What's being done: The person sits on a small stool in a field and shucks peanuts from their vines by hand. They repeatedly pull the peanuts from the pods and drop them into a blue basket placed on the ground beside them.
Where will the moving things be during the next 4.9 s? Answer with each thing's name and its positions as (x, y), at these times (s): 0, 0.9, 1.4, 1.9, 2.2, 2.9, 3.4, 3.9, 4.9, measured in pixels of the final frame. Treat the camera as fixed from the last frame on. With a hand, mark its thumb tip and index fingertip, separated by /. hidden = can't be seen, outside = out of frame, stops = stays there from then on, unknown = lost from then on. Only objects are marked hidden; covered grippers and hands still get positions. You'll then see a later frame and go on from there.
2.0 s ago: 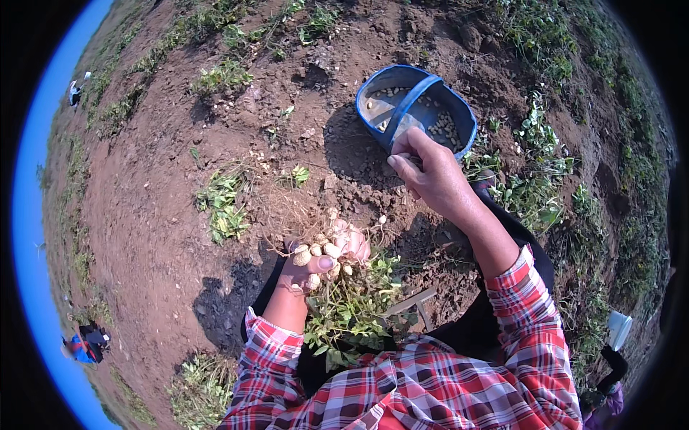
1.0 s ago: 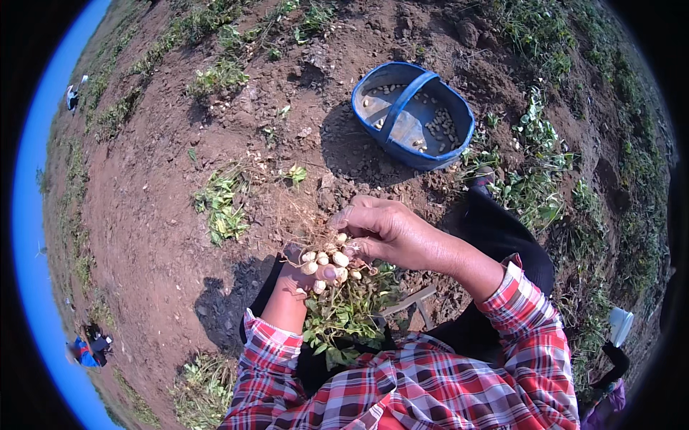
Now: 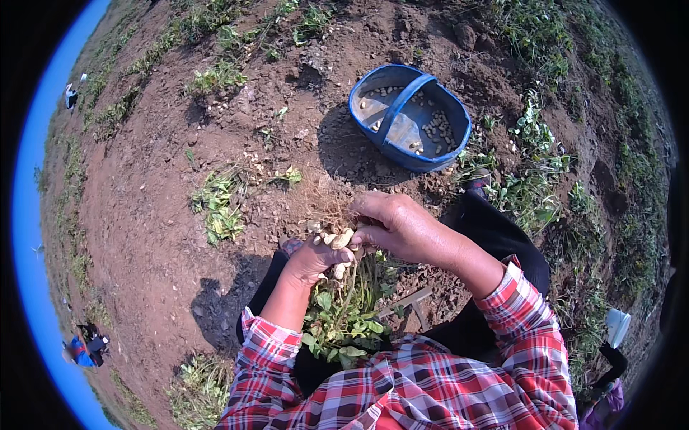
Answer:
uprooted leafy peanut plant: (342, 288) (343, 287) (347, 284) (349, 284) (347, 285) (343, 274) (351, 274) (346, 277) (343, 280)
left hand: (350, 259)/(356, 233) (356, 241)/(359, 226) (356, 223)/(354, 213) (367, 226)/(366, 214) (362, 228)/(361, 213) (326, 197)/(324, 195) (333, 201)/(347, 201) (340, 200)/(342, 201) (349, 227)/(352, 214)
right hand: (358, 239)/(354, 217) (358, 206)/(356, 209) (379, 192)/(389, 165) (360, 218)/(361, 204) (357, 221)/(360, 209) (370, 244)/(369, 229) (357, 232)/(357, 212) (377, 203)/(376, 212) (414, 139)/(415, 138)

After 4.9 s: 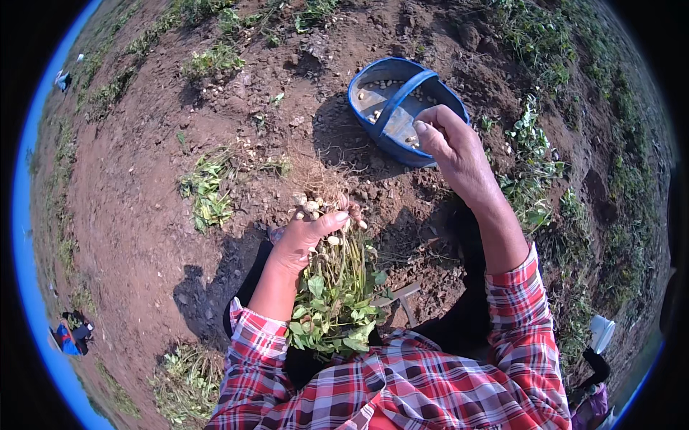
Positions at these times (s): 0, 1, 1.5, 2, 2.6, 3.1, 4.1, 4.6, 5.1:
uprooted leafy peanut plant: (337, 271) (336, 275) (337, 278) (343, 261) (353, 246) (351, 250) (351, 264) (362, 267) (364, 264)
left hand: (346, 217)/(349, 204) (354, 223)/(353, 196) (357, 217)/(362, 210) (339, 189)/(338, 178) (351, 200)/(344, 179) (339, 196)/(331, 179) (339, 205)/(335, 187) (349, 206)/(340, 187) (359, 212)/(354, 190)
right hand: (420, 132)/(421, 131) (362, 206)/(359, 200) (426, 125)/(424, 132) (368, 206)/(361, 190) (373, 205)/(371, 199) (406, 157)/(405, 139) (393, 161)/(391, 163) (374, 177)/(390, 168) (361, 208)/(353, 186)

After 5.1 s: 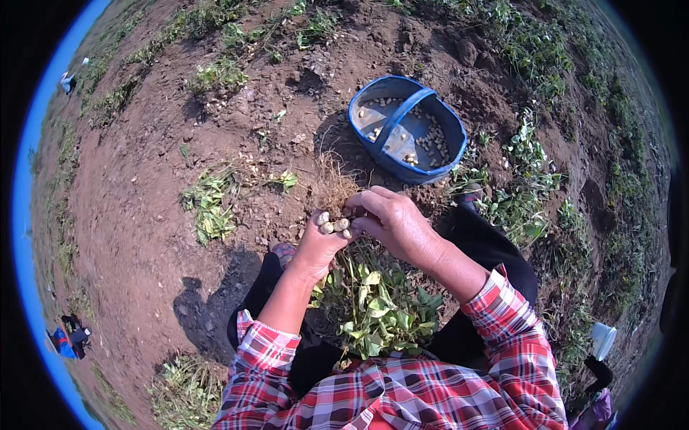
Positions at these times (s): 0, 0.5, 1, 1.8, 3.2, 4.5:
uprooted leafy peanut plant: (364, 279) (365, 281) (361, 263) (369, 270) (353, 258) (346, 243)
left hand: (359, 230)/(354, 208) (355, 229)/(353, 209) (358, 226)/(350, 202) (357, 224)/(352, 205) (354, 222)/(344, 211) (342, 216)/(333, 199)
right hand: (361, 226)/(353, 205) (359, 223)/(369, 213) (372, 218)/(375, 200) (354, 226)/(364, 213) (362, 228)/(363, 217) (357, 239)/(360, 228)

